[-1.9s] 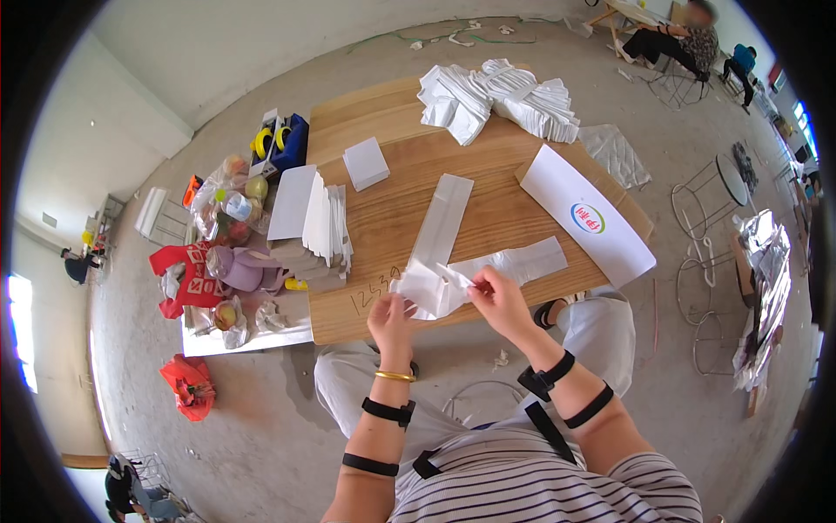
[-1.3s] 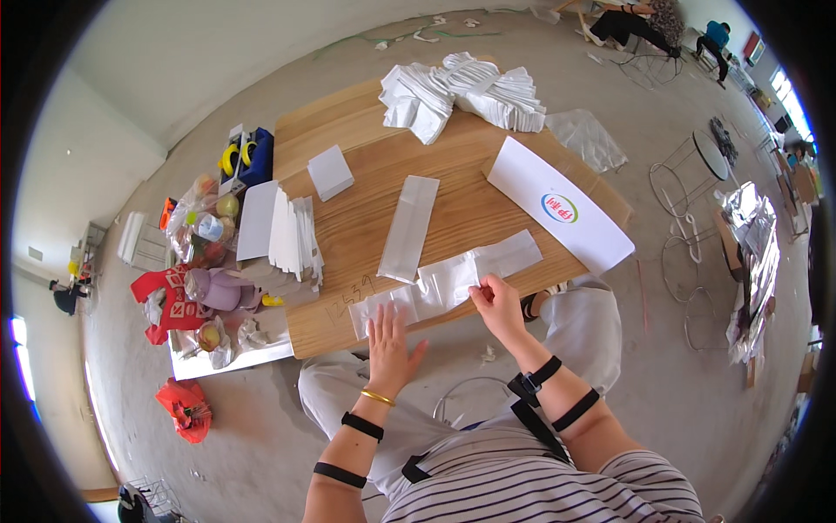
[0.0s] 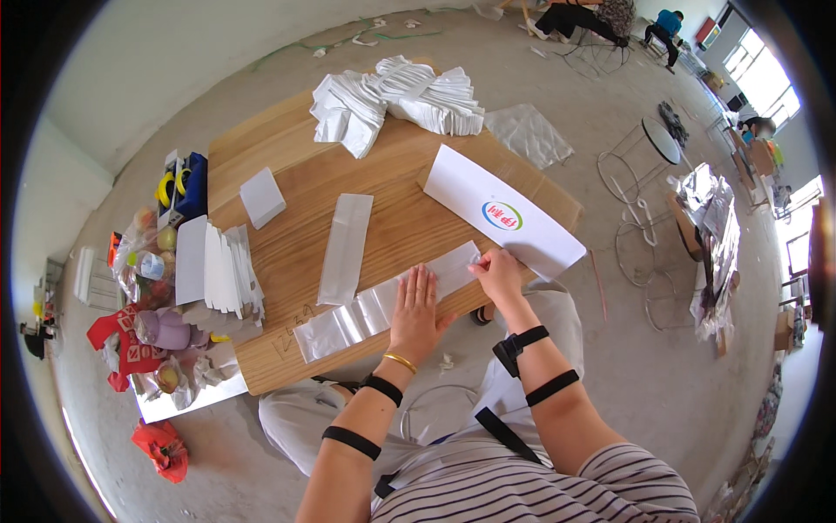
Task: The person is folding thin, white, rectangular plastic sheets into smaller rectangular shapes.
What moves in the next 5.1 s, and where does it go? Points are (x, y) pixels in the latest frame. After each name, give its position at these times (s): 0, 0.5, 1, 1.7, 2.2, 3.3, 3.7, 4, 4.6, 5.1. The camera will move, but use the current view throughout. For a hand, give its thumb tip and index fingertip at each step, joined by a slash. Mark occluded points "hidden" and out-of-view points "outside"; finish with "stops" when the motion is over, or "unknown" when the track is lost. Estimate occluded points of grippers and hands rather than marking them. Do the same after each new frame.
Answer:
stack of white plastic sheets: (388, 302) (385, 303) (364, 315) (364, 315) hidden (367, 311) (409, 287) (422, 286) stops
left hand: (454, 313)/(429, 272) (453, 313)/(438, 273) (398, 370)/(387, 345) (433, 336)/(413, 299) unknown
right hand: (470, 268)/(485, 265) (473, 257)/(484, 247) (389, 308)/(388, 298) (439, 275)/(446, 270) (462, 272)/(464, 275) (374, 328)/(381, 316) (440, 262)/(442, 254) (467, 257)/(469, 250) (458, 256)/(461, 249) (471, 259)/(475, 256)

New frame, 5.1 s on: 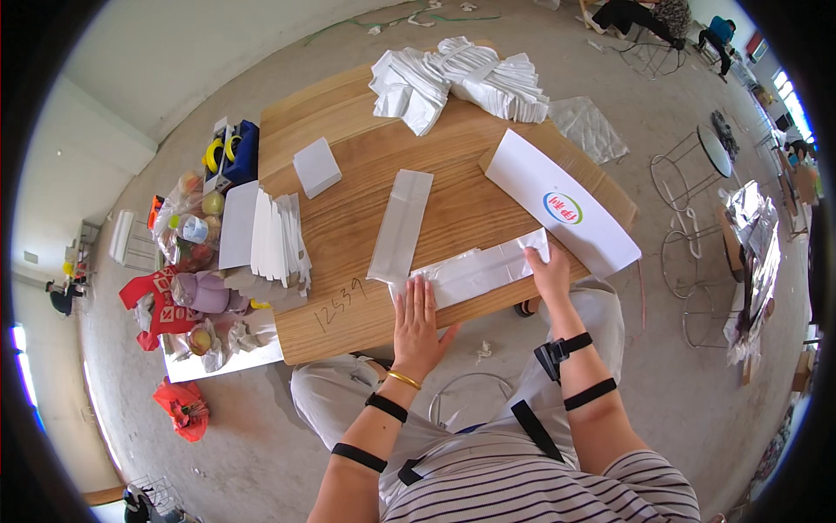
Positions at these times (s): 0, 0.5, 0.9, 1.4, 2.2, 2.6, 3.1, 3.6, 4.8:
left hand: (458, 323)/(426, 282) (453, 323)/(421, 282) (440, 336)/(412, 296) (444, 344)/(426, 303) (436, 340)/(400, 300) (460, 332)/(435, 287) (481, 328)/(468, 291) (479, 332)/(470, 292) (471, 323)/(443, 278)
right hand: (527, 249)/(530, 247) (451, 309)/(454, 276) (438, 323)/(443, 277) unknown

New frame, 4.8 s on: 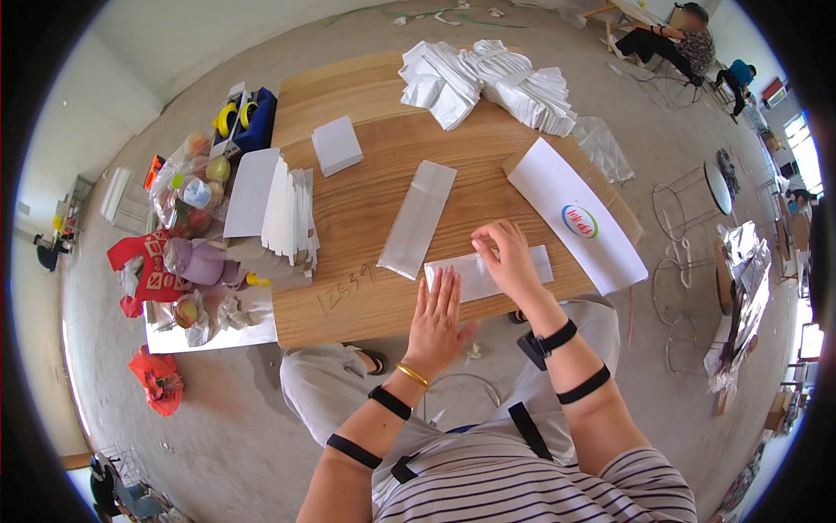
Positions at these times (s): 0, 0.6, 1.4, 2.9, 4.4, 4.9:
stack of white plastic sheets: (485, 275) (491, 271) (456, 272) (462, 276) (462, 268) (466, 265)
left hand: (477, 322)/(455, 275) (487, 311)/(472, 262) (427, 286)/(414, 251) (431, 265)/(432, 247) (469, 301)/(454, 261) (472, 303)/(449, 254)
right hand: (470, 249)/(474, 241) (528, 272)/(545, 251) (461, 274)/(465, 272) (500, 279)/(502, 276) (470, 267)/(493, 245) (471, 262)/(474, 257)

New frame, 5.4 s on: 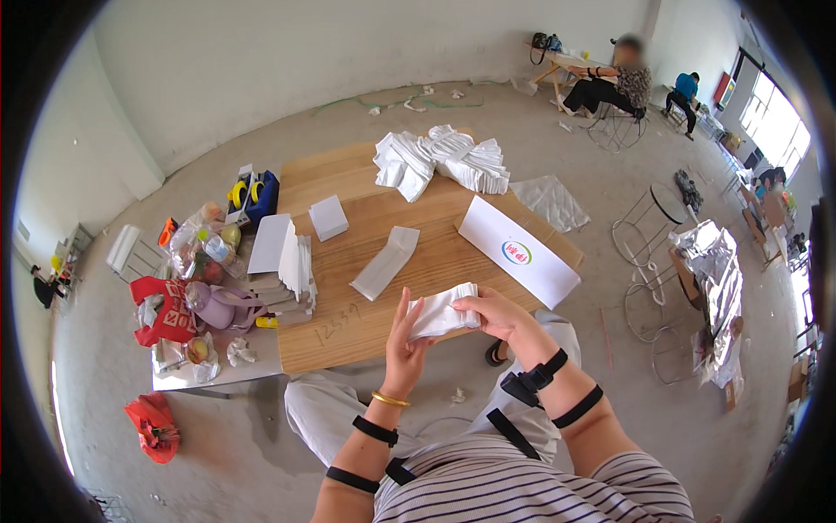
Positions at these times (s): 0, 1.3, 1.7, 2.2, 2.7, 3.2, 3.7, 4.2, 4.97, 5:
stack of white plastic sheets: (441, 311) (463, 368) (456, 374) (450, 374) (450, 370) (451, 371) stops
left hand: (428, 337)/(423, 298) (445, 379)/(450, 361) (456, 389)/(449, 382) (450, 391)/(443, 383) (445, 389)/(435, 383) (444, 392)/(436, 382) (442, 389)/(428, 387) (439, 390)/(424, 391) stops
right hand: (454, 301)/(448, 296) (496, 363)/(506, 358) (480, 376)/(487, 368) (473, 389)/(483, 385) (474, 399)/(482, 400) (473, 396)/(485, 393) (475, 386)/(484, 384) stops

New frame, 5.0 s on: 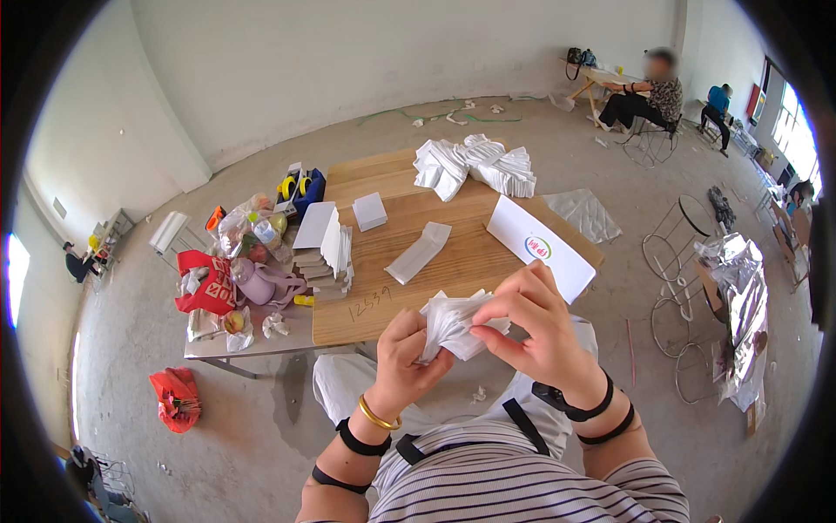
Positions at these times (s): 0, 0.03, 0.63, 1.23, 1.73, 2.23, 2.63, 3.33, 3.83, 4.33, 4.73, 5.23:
right hand: (478, 330)/(484, 320) (478, 329)/(484, 320) (481, 326)/(488, 319) (482, 341)/(489, 335) (476, 328)/(484, 321) (481, 322)/(488, 316) (484, 336)/(494, 328) (487, 343)/(494, 335) (484, 332)/(487, 323) (487, 344)/(493, 332) (485, 333)/(489, 325) (483, 335)/(485, 322)

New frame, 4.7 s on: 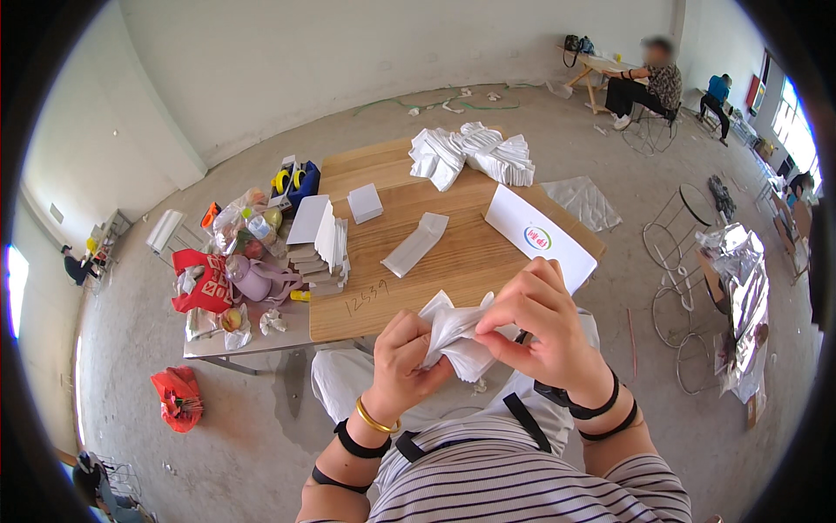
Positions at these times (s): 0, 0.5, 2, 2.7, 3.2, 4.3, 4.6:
stack of white plastic sheets: (457, 335) (458, 336) (461, 342) (452, 316) (445, 304) stops
left hand: (449, 355)/(435, 351) (449, 357)/(432, 354) (447, 360)/(446, 341) (438, 339)/(450, 308) (447, 325)/(434, 288) (429, 310)/(432, 299) (431, 304)/(434, 305)
right hand: (484, 336)/(488, 329) (482, 338)/(484, 326) (482, 350)/(489, 335) (497, 268)/(429, 296) (459, 301)/(456, 298) stops

